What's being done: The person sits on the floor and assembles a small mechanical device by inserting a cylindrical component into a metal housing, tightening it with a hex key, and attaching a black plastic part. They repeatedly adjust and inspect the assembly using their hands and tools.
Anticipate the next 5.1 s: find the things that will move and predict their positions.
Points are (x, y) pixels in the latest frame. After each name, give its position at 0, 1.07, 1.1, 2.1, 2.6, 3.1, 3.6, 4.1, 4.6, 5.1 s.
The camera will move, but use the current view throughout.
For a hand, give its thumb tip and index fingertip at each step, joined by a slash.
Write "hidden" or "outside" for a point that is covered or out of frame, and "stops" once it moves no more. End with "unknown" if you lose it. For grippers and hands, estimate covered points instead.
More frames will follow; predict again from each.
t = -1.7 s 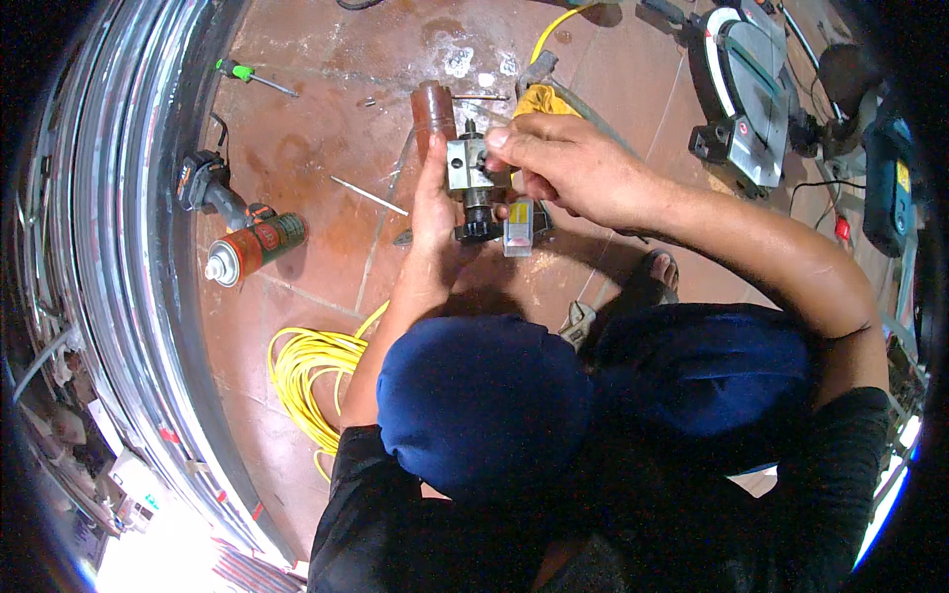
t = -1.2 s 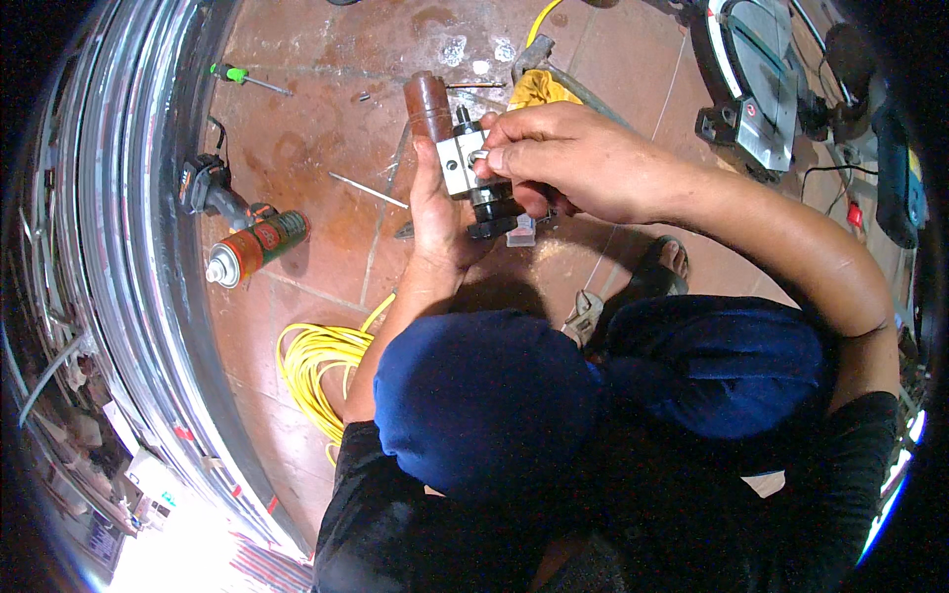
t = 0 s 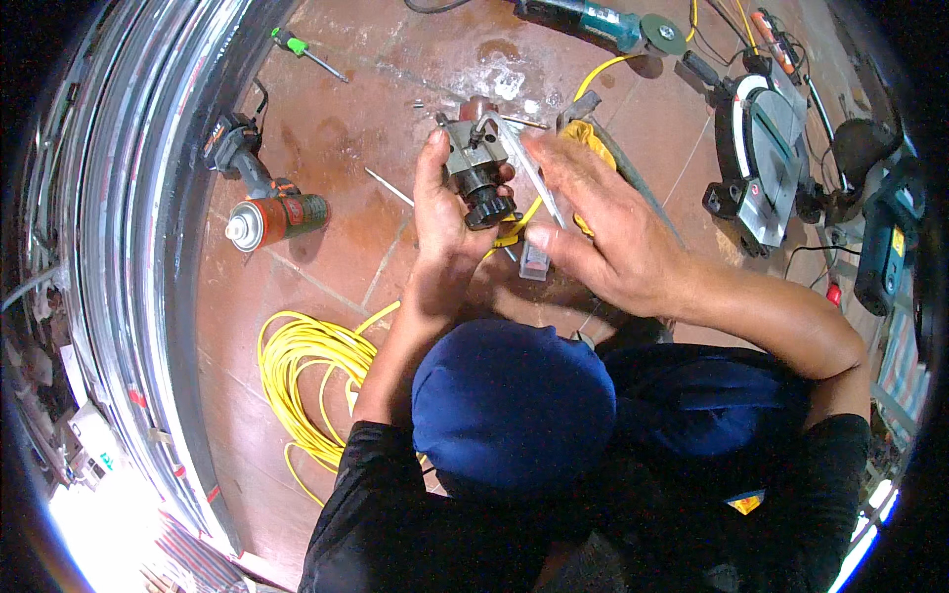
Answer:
metal housing block with cylinder and black knob: (473, 157) (510, 167) (514, 165) (471, 148) (504, 174) (527, 168) (551, 204) (555, 225) (547, 202) (477, 177)
long L-shaped hex key: (529, 170) (584, 109) (587, 108) (524, 127) (552, 217) (538, 205) (592, 159) (554, 144) (571, 140) (566, 235)
left hand: (427, 135)/(478, 132) (540, 170)/(521, 152) (545, 173)/(524, 153) (477, 135)/(485, 130) (482, 150)/(513, 160) (542, 156)/(556, 137) (549, 183)/(569, 197) (526, 174)/(583, 179) (504, 155)/(569, 163) (467, 168)/(488, 166)
right hand: (530, 229)/(526, 144) (537, 63)/(542, 111) (549, 44)/(547, 101) (527, 112)/(547, 149) (572, 294)/(538, 227) (542, 218)/(547, 172) (515, 111)/(521, 59) (601, 224)/(574, 168) (561, 164)/(580, 115) (518, 158)/(550, 187)

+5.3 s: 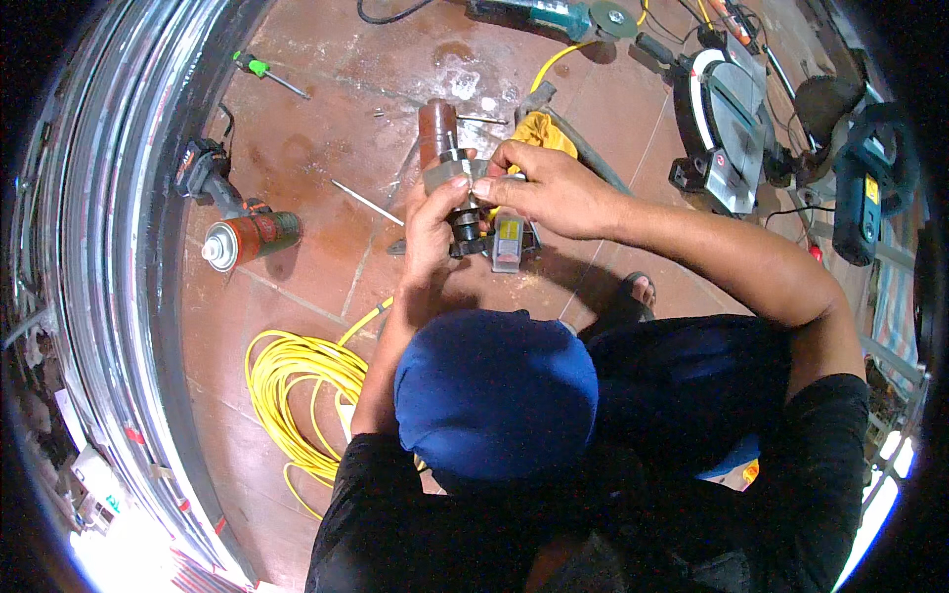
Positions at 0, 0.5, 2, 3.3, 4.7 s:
metal housing block with cylinder and black knob: (457, 184) (512, 209) (542, 178) (526, 206) (486, 260)
long L-shaped hex key: (513, 178) hidden hidden hidden (565, 277)
left hand: (458, 179)/(469, 161) (488, 160)/(500, 155) (546, 224)/(529, 220) (554, 241)/(552, 254) (479, 289)/(476, 293)
right hand: (475, 188)/(500, 182) (490, 207)/(512, 223) (530, 165)/(539, 194) (515, 206)/(545, 198) (468, 233)/(496, 276)

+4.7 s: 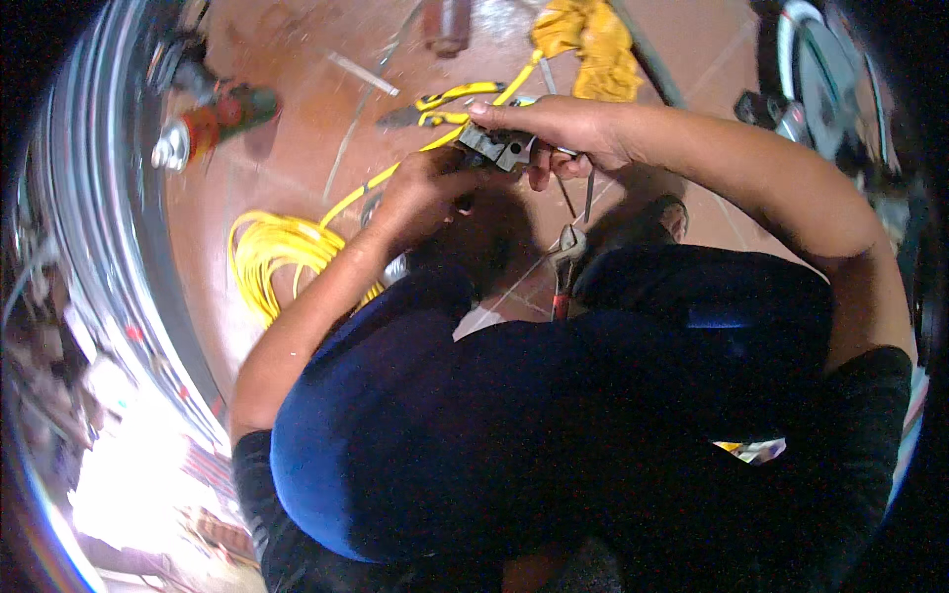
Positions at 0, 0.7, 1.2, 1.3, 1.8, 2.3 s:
metal housing block with cylinder and black knob: (494, 145) (460, 195) (463, 186) stops
long L-shaped hex key: (589, 187) (542, 200) hidden hidden hidden (559, 180)
left hand: (480, 179)/(478, 181) (469, 231)/(472, 224) (463, 217)/(442, 204) (464, 214)/(442, 202) (467, 209)/(445, 200) (484, 208)/(429, 185)
right hand: (471, 112)/(502, 167) (467, 171)/(450, 146) (488, 190)/(455, 161) (490, 184)/(456, 158) (484, 184)/(449, 158) (527, 158)/(495, 133)

